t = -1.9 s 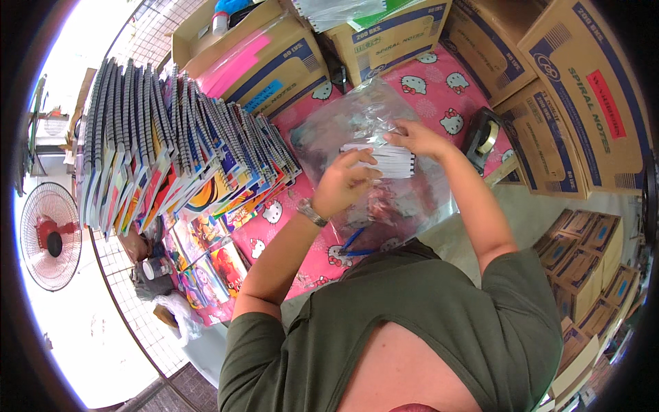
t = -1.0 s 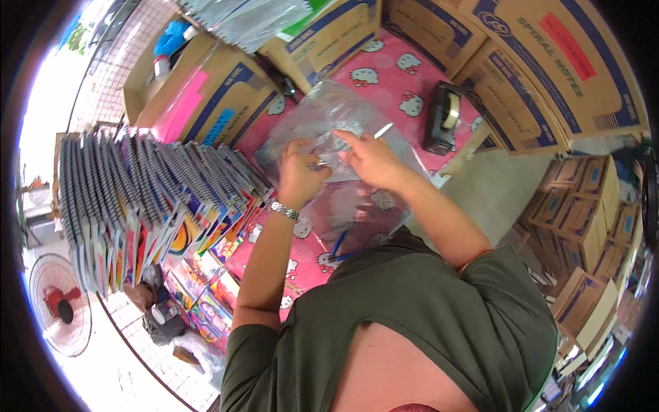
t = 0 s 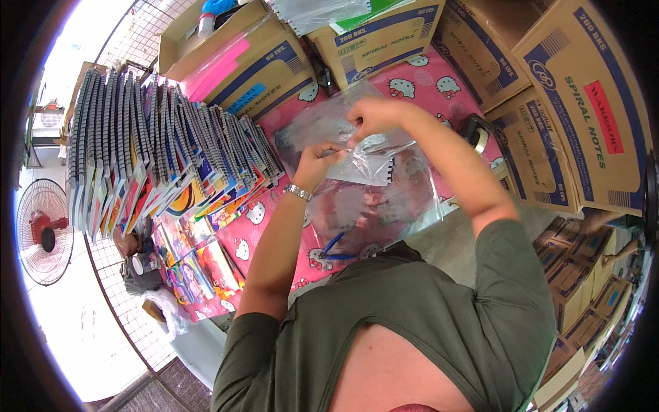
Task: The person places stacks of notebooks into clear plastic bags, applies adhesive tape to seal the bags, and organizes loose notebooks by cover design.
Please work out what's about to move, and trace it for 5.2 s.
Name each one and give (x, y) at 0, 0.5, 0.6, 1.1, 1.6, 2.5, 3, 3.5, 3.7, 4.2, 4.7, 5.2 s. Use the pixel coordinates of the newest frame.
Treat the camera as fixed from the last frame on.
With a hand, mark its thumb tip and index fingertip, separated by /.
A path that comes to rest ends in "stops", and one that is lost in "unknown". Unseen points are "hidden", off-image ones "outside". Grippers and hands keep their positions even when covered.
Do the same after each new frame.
plastic-wrapped notebook stack: (360, 168) (359, 175) (359, 171) (359, 177) outside outside hidden hidden hidden hidden hidden hidden
stack of Glam Girl notebooks: hidden hidden hidden hidden hidden hidden hidden hidden hidden hidden (168, 228) (188, 235)
left hand: (344, 157)/(344, 150) (345, 162)/(348, 138) (345, 160)/(352, 140) (342, 182)/(345, 154) unknown
right hand: (353, 139)/(367, 128) (363, 160)/(379, 164) (373, 155)/(385, 153) (376, 202)/(381, 161) unknown

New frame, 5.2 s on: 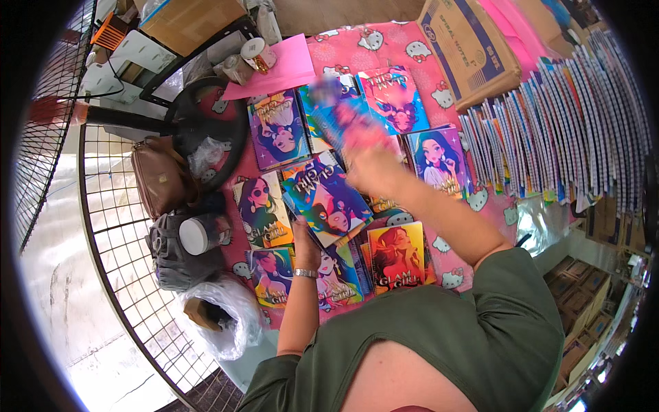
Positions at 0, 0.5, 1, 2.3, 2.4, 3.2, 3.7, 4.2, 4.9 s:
stack of Glam Girl notebooks: (325, 199) (315, 271) (332, 282) (343, 304) (344, 305) (352, 313) (345, 295) stops
light purple Glam Girl notebook: (439, 163) (439, 163) (439, 163) (439, 163) (439, 163) (439, 163) (439, 163) (439, 163) (358, 305)
left hand: (306, 216)/(309, 210) (308, 285)/(296, 273) (323, 298)/(312, 291) (339, 324)/(334, 315) (340, 326)/(336, 317) (338, 330)/(340, 319) (324, 315)/(331, 300) (317, 320)/(325, 301) (319, 317)/(327, 299)
right hand: (356, 165)/(359, 148) (357, 180)/(356, 154) (313, 225)/(308, 204) (263, 253)/(256, 234) (261, 251)/(254, 234) (310, 258)/(303, 238) (406, 250)/(424, 235) (393, 231)/(404, 208) (366, 291)/(355, 283)

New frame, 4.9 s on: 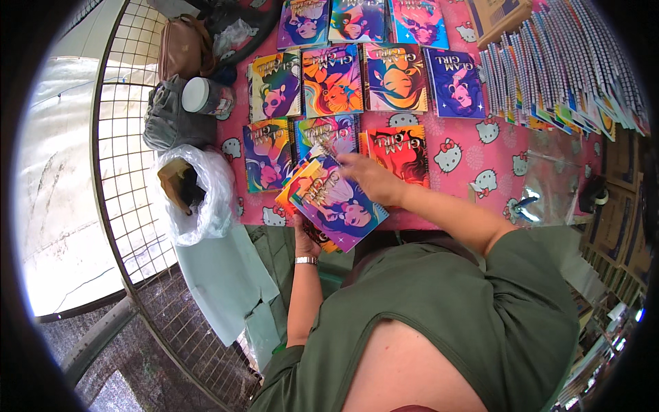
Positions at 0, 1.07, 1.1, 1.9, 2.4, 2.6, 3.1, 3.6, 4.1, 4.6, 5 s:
stack of Glam Girl notebooks: (332, 201) (363, 177) (361, 177) (362, 180) (354, 177) (354, 177) (358, 183) (373, 185) (397, 182) stops
light purple Glam Girl notebook: (340, 203) (371, 177) (369, 177) (359, 181) (330, 182) (263, 177) (278, 177) stops
dark blue Glam Girl notebook: (456, 83) (456, 83) (456, 83) (456, 83) (455, 82) (454, 78) (363, 185) (381, 199) hidden hidden hidden
left hand: (294, 213)/(309, 201) (341, 177)/(330, 168) (341, 178)/(330, 169) (329, 189)/(317, 181) (293, 186)/(289, 183) (236, 187)/(233, 183) (325, 192)/(327, 195) (365, 223)/(353, 199) (383, 194)/(359, 150) (378, 195)/(360, 146) (375, 194)/(369, 152)
right hand: (353, 189)/(343, 177) (436, 125)/(436, 118) (440, 127)/(439, 119) (512, 147)/(512, 123) (467, 92)/(484, 75) (467, 84)/(470, 55) (385, 178)/(395, 158) (400, 200)/(401, 163) (418, 187)/(430, 137) (420, 197)/(430, 161) (417, 198)/(435, 151)

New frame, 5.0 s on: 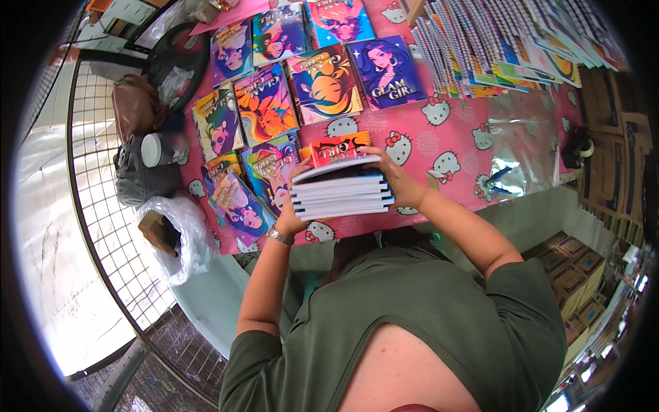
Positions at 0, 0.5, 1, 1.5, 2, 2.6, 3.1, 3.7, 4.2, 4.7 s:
stack of Glam Girl notebooks: (341, 191) (427, 161) (459, 143) (464, 137) stops
stack of Glam Girl notebooks: hidden hidden hidden hidden hidden hidden hidden (224, 55) (253, 112) (256, 102)
light purple Glam Girl notebook: (241, 206) (241, 206) (241, 206) (245, 207) (339, 96) (400, 81) (396, 75) stops
dark blue Glam Girl notebook: hidden (429, 162) (463, 143) (467, 136) stops
left hand: (327, 206)/(310, 167) (417, 159)/(387, 141) (429, 152)/(416, 139) (242, 223)/(235, 224) (240, 198)/(237, 187) (232, 200)/(214, 195) (210, 152)/(195, 148) (203, 72)/(197, 70) (212, 91)/(212, 87) (253, 120)/(235, 122)
right hand: (369, 201)/(369, 153) (447, 157)/(456, 135) (466, 142)/(482, 128) (339, 174)/(333, 153) (351, 91)/(359, 65) (401, 111)/(402, 74) (314, 69)/(317, 54) (295, 48)/(320, 25) (253, 36)/(265, 9) (358, 11)/outside

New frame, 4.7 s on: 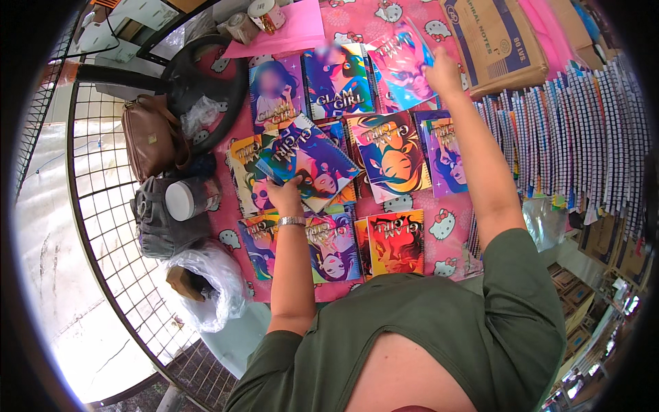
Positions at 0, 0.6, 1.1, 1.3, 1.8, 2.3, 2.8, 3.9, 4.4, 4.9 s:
stack of Glam Girl notebooks: (308, 163) (340, 248) (340, 278) (343, 282) (329, 286) (326, 299) (325, 294) (316, 294) (316, 281) (317, 281)
left hand: (297, 175)/(274, 173) (328, 233)/(313, 223) (310, 275)/(303, 267) (328, 275)/(306, 267) (314, 293)/(306, 281) (317, 310)/(312, 296) (322, 302)/(313, 295) (311, 306)/(301, 295) (312, 289)/(298, 280) (284, 303)/(293, 285)
right hand: (424, 72)/(432, 58) (395, 151)/(418, 129) (377, 245)/(386, 220) (417, 229)/(430, 212) (325, 244)/(321, 221) (306, 285)/(289, 261) (282, 231)/(294, 202) (275, 284)/(270, 275) (328, 158)/(355, 127) (306, 271)/(300, 211)

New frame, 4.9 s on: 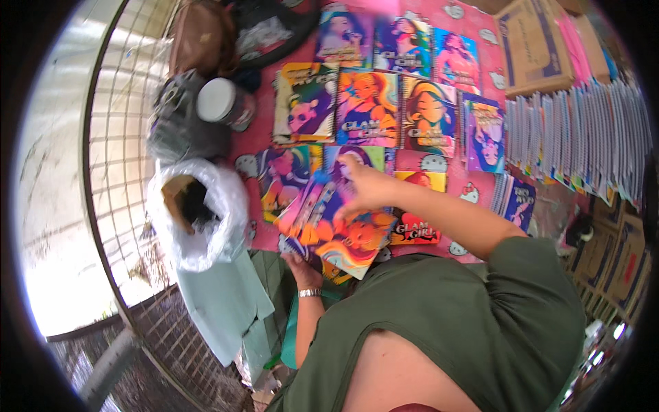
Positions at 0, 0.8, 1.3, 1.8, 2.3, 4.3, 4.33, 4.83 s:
stack of Glam Girl notebooks: (335, 229) (325, 244) (323, 227) (323, 233) (458, 233) (554, 205) (552, 201) (538, 189)
light purple Glam Girl notebook: (485, 136) (485, 136) (476, 133) (326, 238) (457, 231) hidden hidden hidden
left hand: (287, 251)/(299, 235) (280, 240)/(292, 223) (302, 233)/(299, 230) (298, 244)/(301, 232) (429, 203)/(427, 191) (557, 204)/(553, 184) (558, 198)/(553, 180) (530, 188)/(523, 176)
right hand: (336, 206)/(343, 144) (302, 220)/(292, 210) (488, 129)/(497, 125) (340, 243)/(352, 209) (502, 259)/(506, 265) (575, 210)/(565, 213) (574, 207)/(561, 212) (563, 199)/(551, 203)

